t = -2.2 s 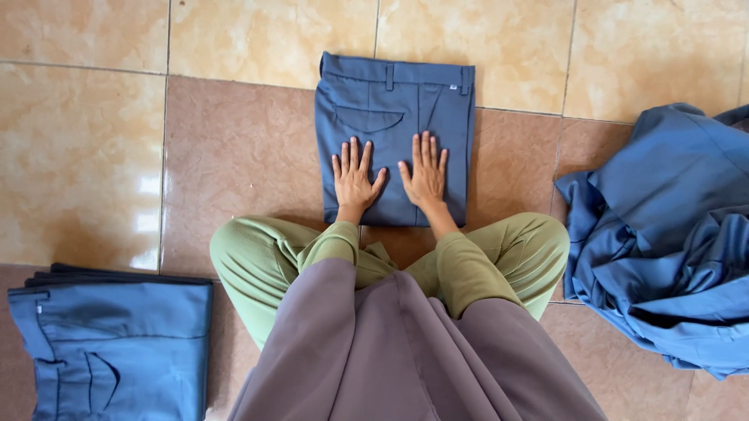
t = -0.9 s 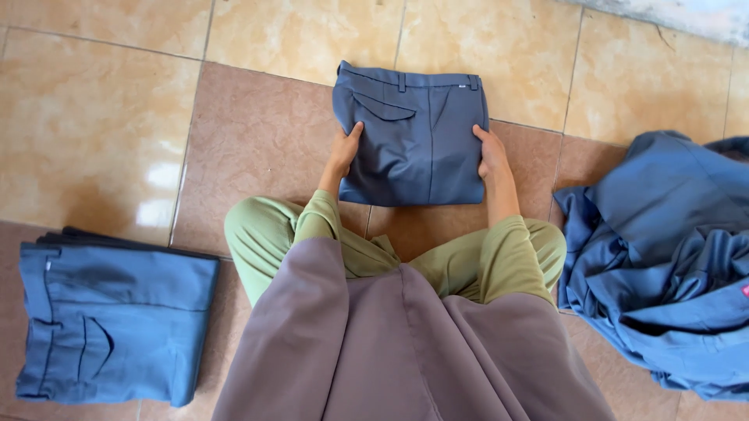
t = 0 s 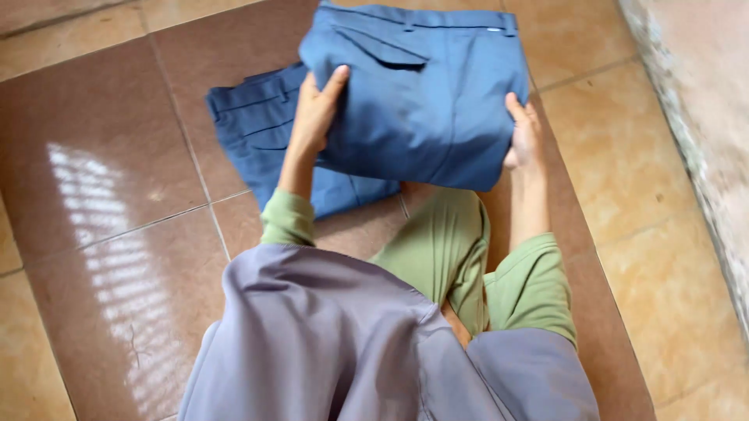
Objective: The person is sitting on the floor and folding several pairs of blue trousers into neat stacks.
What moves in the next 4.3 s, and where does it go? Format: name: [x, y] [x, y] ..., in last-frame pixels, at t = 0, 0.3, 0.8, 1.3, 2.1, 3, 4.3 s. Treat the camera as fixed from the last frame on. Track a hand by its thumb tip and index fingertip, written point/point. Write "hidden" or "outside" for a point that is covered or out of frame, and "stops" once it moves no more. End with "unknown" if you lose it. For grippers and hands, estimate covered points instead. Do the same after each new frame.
folded blue trousers: [415, 96] [251, 91] [258, 129] [355, 145] stops
left hand: [341, 71]/[344, 71] [196, 114]/[196, 116] [245, 167]/[239, 173] [269, 150]/[234, 127] [296, 152]/[275, 133] [356, 135]/[339, 109] [597, 354]/[608, 332]
right hand: [513, 98]/[506, 93] [379, 68]/[378, 67] [337, 142]/[352, 133] [278, 137]/[284, 107] [288, 154]/[288, 128] [361, 167]/[369, 141] [607, 367]/[635, 382]

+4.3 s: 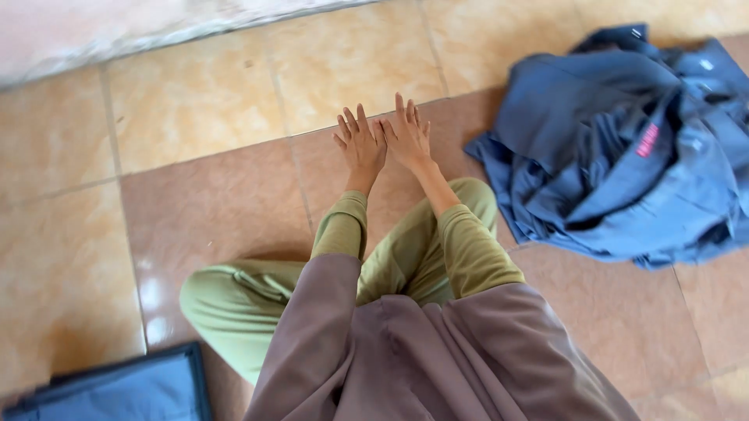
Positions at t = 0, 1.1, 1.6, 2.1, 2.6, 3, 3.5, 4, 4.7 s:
blue trousers with pink inner label: [650, 146] [600, 148] [552, 131] [468, 121] [271, 134] [201, 170] [253, 156] [241, 160] [224, 180]
left hand: [377, 122]/[359, 107] [575, 168]/[538, 165] [487, 121]/[485, 114] [397, 116]/[395, 110] [255, 155]/[252, 152] [237, 178]/[233, 178] [294, 187]/[282, 180] [254, 190]/[261, 192] [210, 184]/[209, 181]
right hand: [383, 119]/[398, 94] [545, 195]/[550, 184] [576, 223]/[537, 208] [541, 113]/[528, 106] [347, 96]/[351, 95] [283, 111]/[307, 108] [285, 178]/[302, 124] [282, 171]/[285, 144] [287, 179]/[272, 163]

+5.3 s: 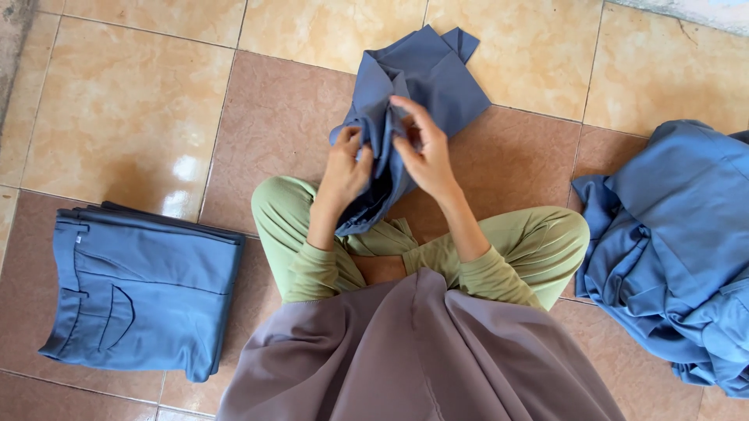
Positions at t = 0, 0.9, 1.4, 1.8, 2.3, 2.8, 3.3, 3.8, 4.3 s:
blue trousers with pink inner label: [400, 117] [403, 125] [395, 127] [389, 142] [373, 174] outside [427, 114] [421, 120] [359, 115]
left hand: [368, 148]/[377, 143] [363, 158]/[378, 125] [331, 150]/[339, 153] [315, 157]/[328, 187] [227, 146]/[240, 172] outside [256, 127]/[242, 110] [392, 168]/[393, 157] [280, 125]/[279, 123]
right hand: [393, 134]/[392, 99] [435, 139]/[432, 108] [414, 131]/[414, 119] [405, 146]/[404, 127] [436, 169]/[436, 156] outside [451, 162]/[453, 157] [415, 180]/[416, 173] [454, 167]/[453, 157]

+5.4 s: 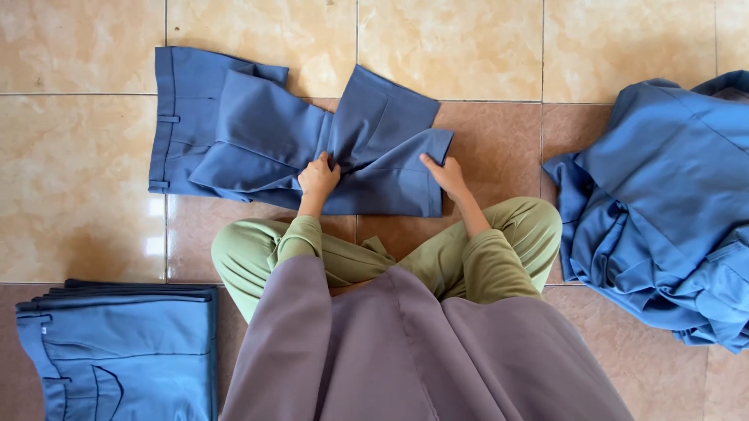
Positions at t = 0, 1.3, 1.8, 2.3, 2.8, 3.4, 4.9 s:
blue trousers with pink inner label: [307, 140] [325, 134] [331, 127] [327, 129] [316, 132] [314, 132] [354, 124]
left hand: [337, 165]/[328, 163] [386, 200]/[393, 185] [368, 165]/[366, 169] [336, 145]/[333, 137] [328, 104]/[325, 96] [314, 98]/[306, 78] [272, 135]/[266, 135]
right hand: [422, 158]/[431, 168] [453, 126]/[458, 132] [499, 132]/[505, 128] [485, 145]/[500, 145] [475, 140]/[489, 142] [480, 136]/[487, 138] [559, 155]/[568, 163]

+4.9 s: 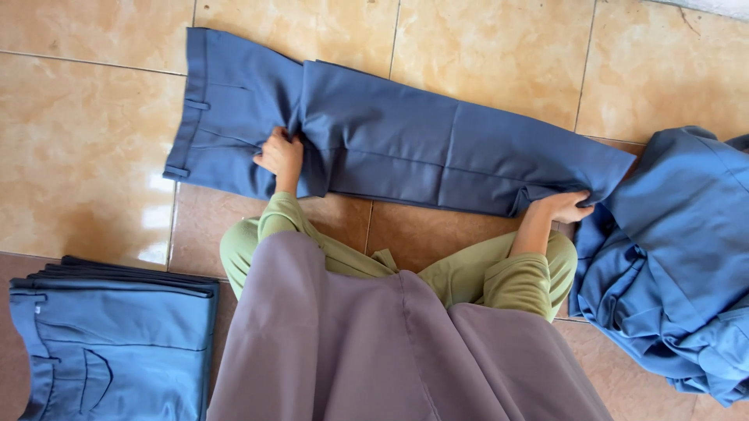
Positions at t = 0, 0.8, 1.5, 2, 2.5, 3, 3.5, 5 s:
blue trousers with pink inner label: [380, 134] [315, 136] [320, 137] [320, 137] [319, 139] [337, 139] [299, 135] [330, 136]
left hand: [294, 137]/[287, 137] [304, 129]/[280, 102] [360, 161]/[336, 133] [369, 172]/[347, 138] [367, 169]/[345, 136] [386, 160]/[370, 135] [419, 144]/[415, 137] [364, 161]/[359, 139]
right hand: [590, 191]/[598, 198] [526, 169]/[530, 169] [448, 155]/[469, 132] [467, 157]/[484, 133] [537, 167]/[554, 169] [530, 147]/[542, 139] [424, 171]/[431, 149] [484, 148]/[486, 156]

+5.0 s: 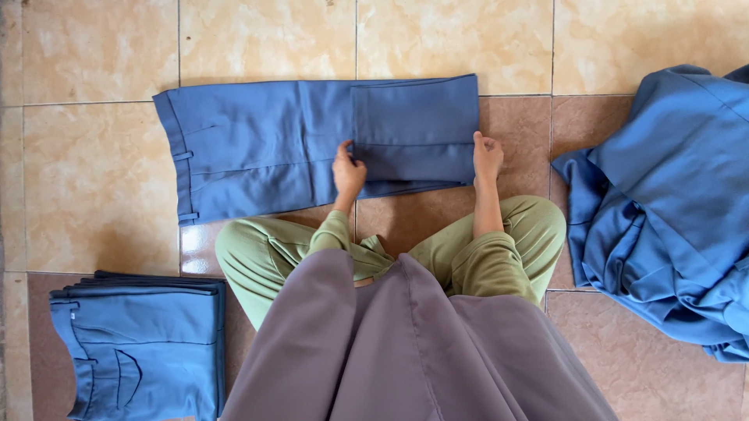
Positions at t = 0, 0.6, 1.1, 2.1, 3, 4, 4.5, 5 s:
blue trousers with pink inner label: [322, 144] [316, 145] [346, 128] [354, 135] [351, 130] [388, 142] [354, 145] [398, 135]
left hand: [357, 163]/[349, 142] [324, 176]/[308, 158] [350, 166]/[333, 140] [388, 172]/[372, 140] [388, 168]/[369, 136] [412, 147]/[403, 140] [286, 153]/[270, 148] [336, 166]/[319, 157]
right hand: [475, 132]/[481, 141] [449, 145]/[458, 138] [486, 150]/[506, 139] [433, 132]/[443, 105] [489, 139]/[496, 126] [413, 177]/[414, 144] [427, 154]/[436, 154] [462, 147]/[469, 142]

